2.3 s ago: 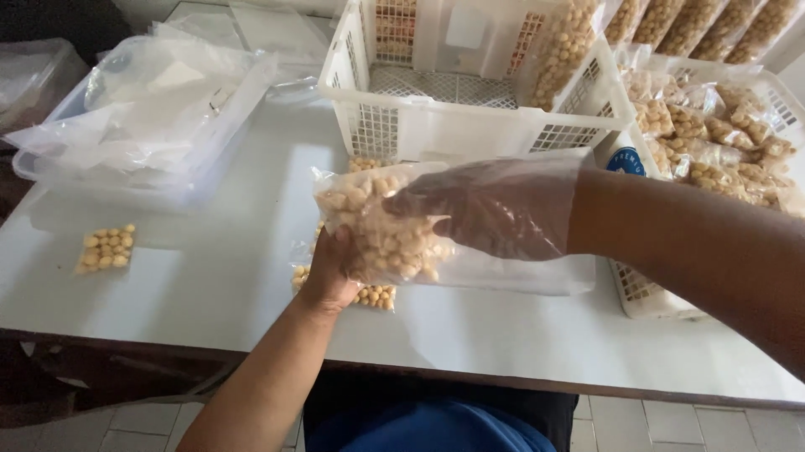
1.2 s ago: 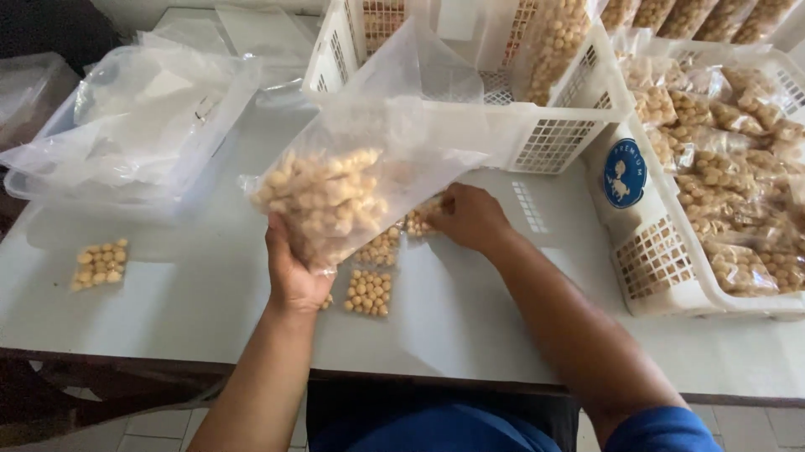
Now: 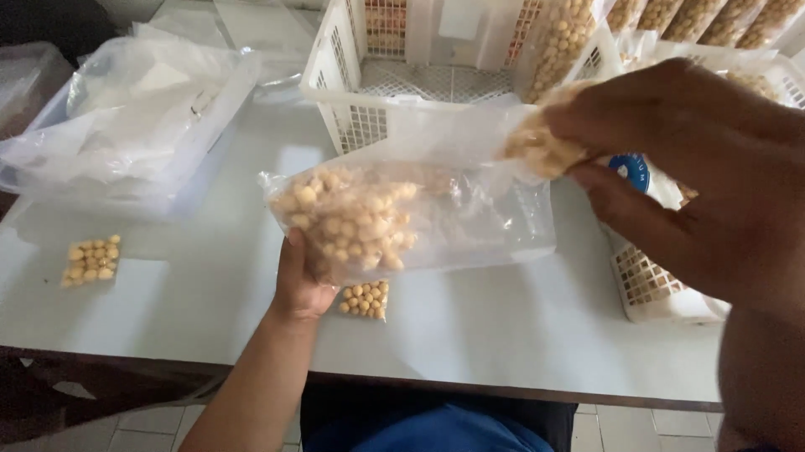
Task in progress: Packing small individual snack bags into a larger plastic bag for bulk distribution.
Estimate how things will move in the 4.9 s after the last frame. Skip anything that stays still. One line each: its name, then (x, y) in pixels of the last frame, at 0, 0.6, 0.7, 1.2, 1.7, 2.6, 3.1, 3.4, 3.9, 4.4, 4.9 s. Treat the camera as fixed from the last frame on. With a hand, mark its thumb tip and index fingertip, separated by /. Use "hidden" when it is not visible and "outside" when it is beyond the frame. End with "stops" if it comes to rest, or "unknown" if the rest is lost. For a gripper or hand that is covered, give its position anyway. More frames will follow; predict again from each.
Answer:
large clear plastic bag: (402, 207) (405, 208) (402, 205) (406, 211) (406, 217) (359, 161) (385, 179) (387, 180) (387, 179) (400, 194) (397, 198)
small snack packet: (543, 141) (540, 150) (531, 137) (430, 178) (376, 225) hidden hidden hidden hidden hidden hidden
small snack packet: hidden hidden hidden hidden hidden (430, 193) (444, 246) (451, 269) (458, 351) (668, 137) (495, 163)
left hand: (295, 232)/(331, 189) (294, 231)/(335, 193) (295, 231)/(335, 193) (294, 230)/(340, 198) (298, 239)/(343, 192) (257, 218)/(296, 186) (266, 217)/(313, 184) (271, 221)/(320, 189) (278, 224)/(328, 191) (291, 228)/(336, 193) (289, 229)/(337, 194)
right hand: (577, 162)/(561, 118) (587, 150)/(582, 141) (596, 144)/(578, 119) (517, 210)/(454, 161) (419, 228)/(374, 196) (510, 123)/(486, 141) (434, 262)/(433, 224) (454, 342)/(438, 270) (479, 371)/(461, 352) (694, 153)/(694, 114) (563, 191)/(516, 126)

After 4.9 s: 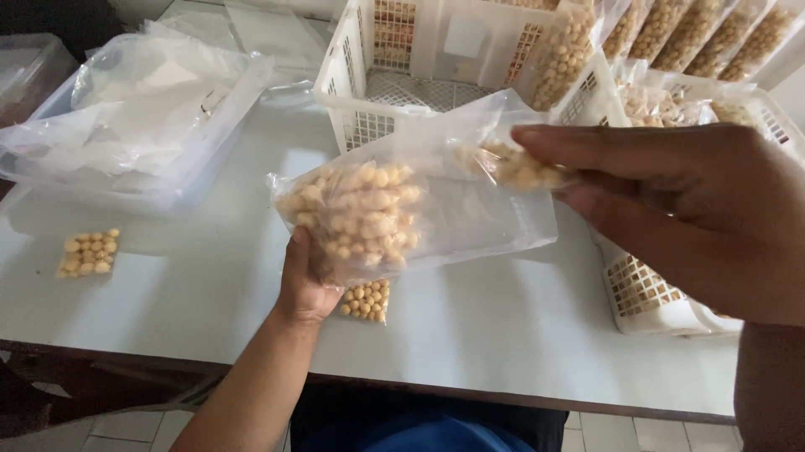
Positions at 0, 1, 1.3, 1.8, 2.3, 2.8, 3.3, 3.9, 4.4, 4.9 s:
large clear plastic bag: (405, 201) (414, 207) (417, 208) (428, 219) (431, 219) (423, 212) (413, 206) (469, 228) (506, 273) (498, 278)
small snack packet: (516, 166) (408, 174) (438, 172) (435, 186) (424, 185) (415, 172) (413, 171) (444, 190) hidden hidden
left hand: (300, 226)/(346, 194) (313, 235)/(348, 190) (315, 241)/(352, 191) (327, 242)/(354, 191) (328, 237)/(356, 191) (325, 237)/(355, 190) (312, 232)/(352, 201) (368, 277)/(394, 215) (447, 294)/(456, 252) (445, 289)/(459, 262)
right hand: (576, 196)/(532, 134) (454, 199)/(429, 154) (469, 175)/(491, 177) (469, 192)/(475, 200) (488, 231)/(446, 209) (479, 251)/(411, 183) (490, 227)/(422, 196) (503, 251)/(453, 211) (522, 329)/(467, 308) (522, 303)/(471, 259)

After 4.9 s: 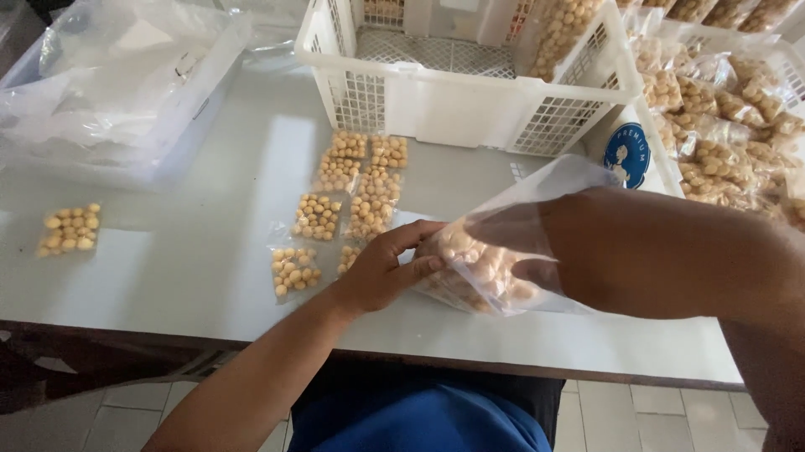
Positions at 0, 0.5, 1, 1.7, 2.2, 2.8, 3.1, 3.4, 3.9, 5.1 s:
large clear plastic bag: (497, 249) (491, 244) (494, 243) (496, 231) (509, 223) (494, 121) (494, 118) (493, 123) (494, 149) (481, 144)
left hand: (441, 260)/(456, 233) (453, 276)/(466, 221) (457, 277)/(465, 211) (483, 312)/(450, 199) (487, 314)/(453, 195) (477, 173)/(456, 124) (487, 188)/(455, 114) (477, 189)/(455, 123) (610, 88)/(535, 110) (507, 150)/(470, 125)
right hand: (522, 274)/(468, 228) (473, 282)/(477, 298) (458, 286)/(478, 301) (551, 250)/(556, 256) (555, 295)/(620, 163) (486, 190)/(516, 120) (485, 180)/(505, 147) (482, 186)/(507, 140) (480, 196)/(512, 138) (476, 212)/(491, 148)

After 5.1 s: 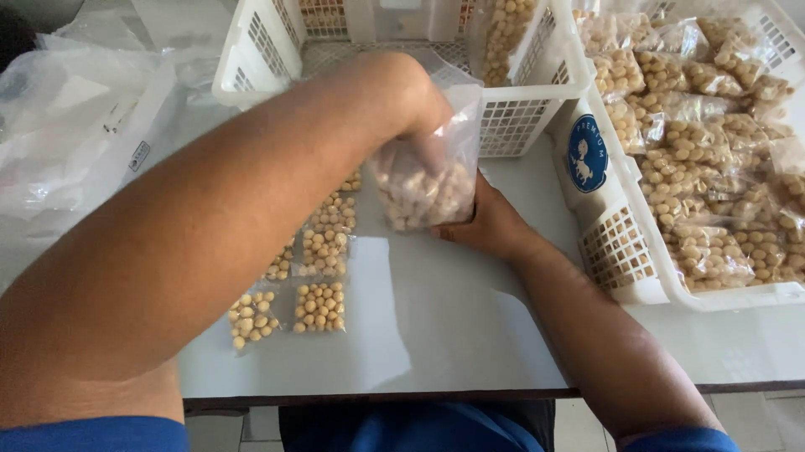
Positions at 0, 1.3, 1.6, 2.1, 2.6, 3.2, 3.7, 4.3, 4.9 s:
large clear plastic bag: (430, 161) (443, 142) (349, 163) (192, 128) (246, 141) (320, 171) (311, 178) (303, 175) (296, 178)
small snack packet: (320, 308) (320, 308) (320, 308) (317, 336) (356, 292) (476, 91) (342, 184) (282, 222) (248, 237)
left hand: (444, 174)/(407, 148) (401, 264)/(405, 223) (264, 244)/(315, 211) (96, 205)/(158, 157) (158, 197)/(204, 165) (226, 222)/(252, 181) (222, 227)/(249, 179) (212, 230)/(245, 182) (204, 226)/(235, 187)
right hand: (433, 234)/(444, 162) (409, 234)/(434, 180) (389, 273)/(394, 203) (348, 400)/(319, 339) (372, 283)/(358, 280) (476, 112)/(500, 89) (382, 184)/(366, 168) (362, 314)/(351, 252) (360, 323)/(290, 247)

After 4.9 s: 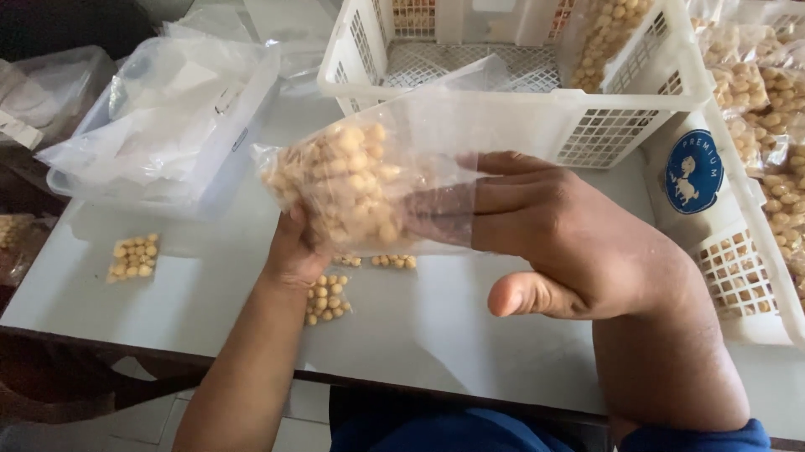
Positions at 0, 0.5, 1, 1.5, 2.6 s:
large clear plastic bag: (384, 169) (271, 113) (283, 116) (299, 118) (385, 184)
small snack packet: (394, 260) (394, 260) (361, 252) (444, 114) (449, 164)
left hand: (300, 206)/(326, 173) (224, 187)/(263, 151) (227, 180)/(264, 149) (238, 180)/(270, 149) (308, 214)/(326, 162)
right hand: (504, 306)/(411, 229) (419, 217)/(406, 213) (385, 255)/(372, 245) (462, 112)/(443, 108) (484, 172)/(482, 166)

